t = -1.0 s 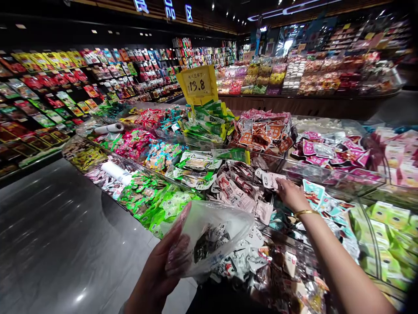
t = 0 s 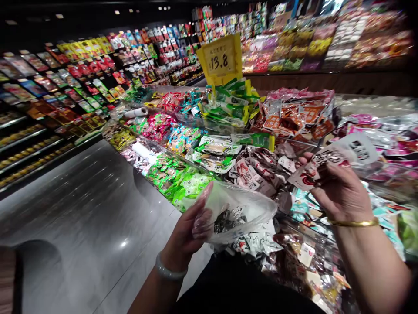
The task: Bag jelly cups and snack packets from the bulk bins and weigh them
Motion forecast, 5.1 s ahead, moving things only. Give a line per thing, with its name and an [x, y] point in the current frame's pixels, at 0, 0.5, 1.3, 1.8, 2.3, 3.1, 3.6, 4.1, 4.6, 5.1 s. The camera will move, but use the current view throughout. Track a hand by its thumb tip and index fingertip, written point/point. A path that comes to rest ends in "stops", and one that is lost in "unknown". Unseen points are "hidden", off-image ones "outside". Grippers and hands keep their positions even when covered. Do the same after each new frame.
clear plastic bag of snacks: [234, 214] [223, 215] [219, 214] [225, 210] [228, 209] [215, 215] [220, 211] [222, 213] [223, 214] [221, 219]
pink and white snack packet: [323, 165] [229, 216] [219, 219] hidden hidden hidden hidden hidden hidden hidden
pink and white snack packet: [288, 164] [288, 164] [288, 164] [290, 163] [292, 162] [218, 207] hidden hidden hidden hidden
pink and white snack packet: hidden hidden hidden hidden hidden hidden hidden [284, 148] [310, 138] [223, 203]
left hand: [205, 202]/[212, 192] [204, 201]/[210, 194] [208, 196]/[211, 184] [201, 196]/[205, 183] [204, 194]/[208, 184] [198, 193]/[205, 185] [194, 194]/[200, 185] [195, 196]/[202, 188] [198, 195]/[204, 187] [199, 196]/[205, 187]
right hand: [319, 165]/[309, 158] [229, 225]/[223, 202] [230, 209]/[229, 216] [287, 168]/[284, 165] [293, 169]/[291, 168] [231, 204]/[226, 206] [263, 168]/[258, 164] [284, 151]/[287, 154] [327, 136]/[326, 140] [240, 205]/[232, 203]

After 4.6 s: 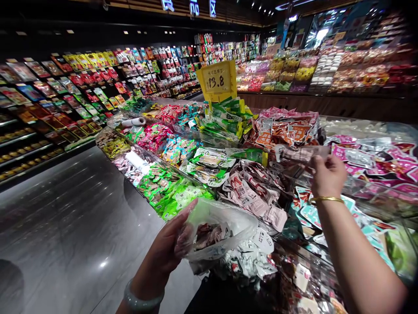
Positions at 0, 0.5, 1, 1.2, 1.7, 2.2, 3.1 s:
clear plastic bag of snacks: [216, 232] [213, 238] [211, 235] [202, 245] outside hidden hidden
pink and white snack packet: [302, 155] [216, 220] hidden hidden hidden hidden hidden
left hand: [191, 211]/[198, 201] [191, 212]/[199, 202] [181, 217]/[192, 206] [167, 222]/[179, 210] outside/[132, 284] unknown
right hand: [317, 155]/[317, 159] [233, 223]/[225, 221] [237, 224]/[238, 211] [233, 221]/[236, 225] [186, 279]/[195, 267] unknown

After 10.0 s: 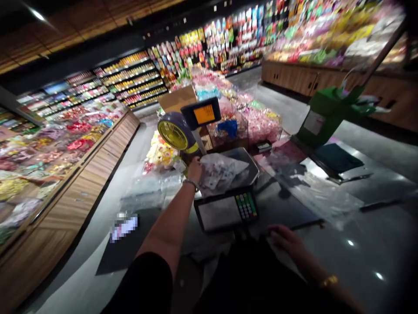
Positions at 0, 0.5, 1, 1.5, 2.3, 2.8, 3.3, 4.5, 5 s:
clear plastic bag of snacks: [221, 172] [218, 174] [218, 174] [218, 174] [218, 174] [218, 174] [222, 174] [221, 233] outside
left hand: [205, 160]/[201, 157] [203, 180]/[193, 169] [216, 220]/[213, 208] [222, 222]/[220, 212] [232, 222]/[232, 210] [229, 217]/[230, 208] [209, 159]/[202, 158] [202, 212]/[198, 210] outside/[159, 284]
right hand: [270, 233]/[266, 232] [264, 227]/[263, 222] [244, 211]/[255, 201] [248, 214]/[255, 200] [253, 201]/[255, 197] [260, 180]/[262, 178] [248, 172]/[252, 176] unknown

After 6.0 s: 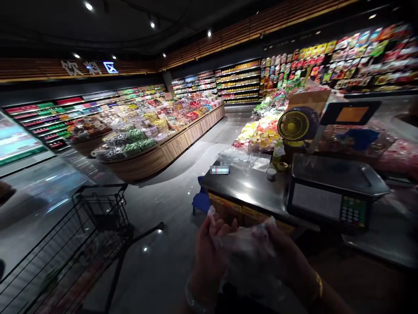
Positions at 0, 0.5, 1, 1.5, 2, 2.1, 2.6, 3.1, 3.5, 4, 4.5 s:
clear plastic bag of snacks: [247, 257] [232, 284] [181, 266] [128, 259] [105, 250] [97, 247] [47, 216] [27, 222] [13, 252] hidden hidden
left hand: [213, 213]/[217, 221] [236, 253]/[234, 229] [176, 229]/[185, 243] [128, 233]/[132, 232] [92, 234]/[97, 229] [85, 232]/[88, 225] [12, 210]/[5, 213] [2, 218]/[6, 211] outside unknown
right hand: [268, 223]/[254, 229] [220, 241]/[219, 249] [181, 229]/[181, 235] [136, 238]/[138, 235] [96, 229]/[100, 228] [85, 225]/[92, 227] [42, 200]/[43, 202] outside [15, 212]/[20, 212] [87, 211]/[95, 211] [121, 205]/[123, 205]

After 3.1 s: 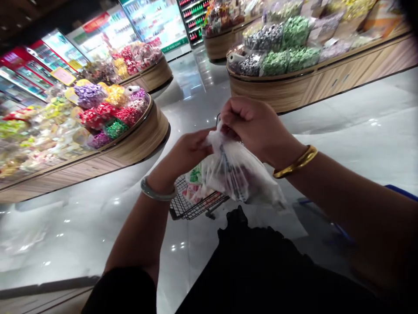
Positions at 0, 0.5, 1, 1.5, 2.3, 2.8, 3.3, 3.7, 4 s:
clear plastic bag of snacks: [236, 173] [192, 160] hidden hidden hidden hidden hidden hidden hidden
left hand: [216, 148]/[217, 135] [173, 156]/[176, 151] unknown
right hand: [219, 115]/[227, 126] [212, 129]/[212, 128] [257, 161]/[259, 162] [301, 181]/[297, 178] outside unknown

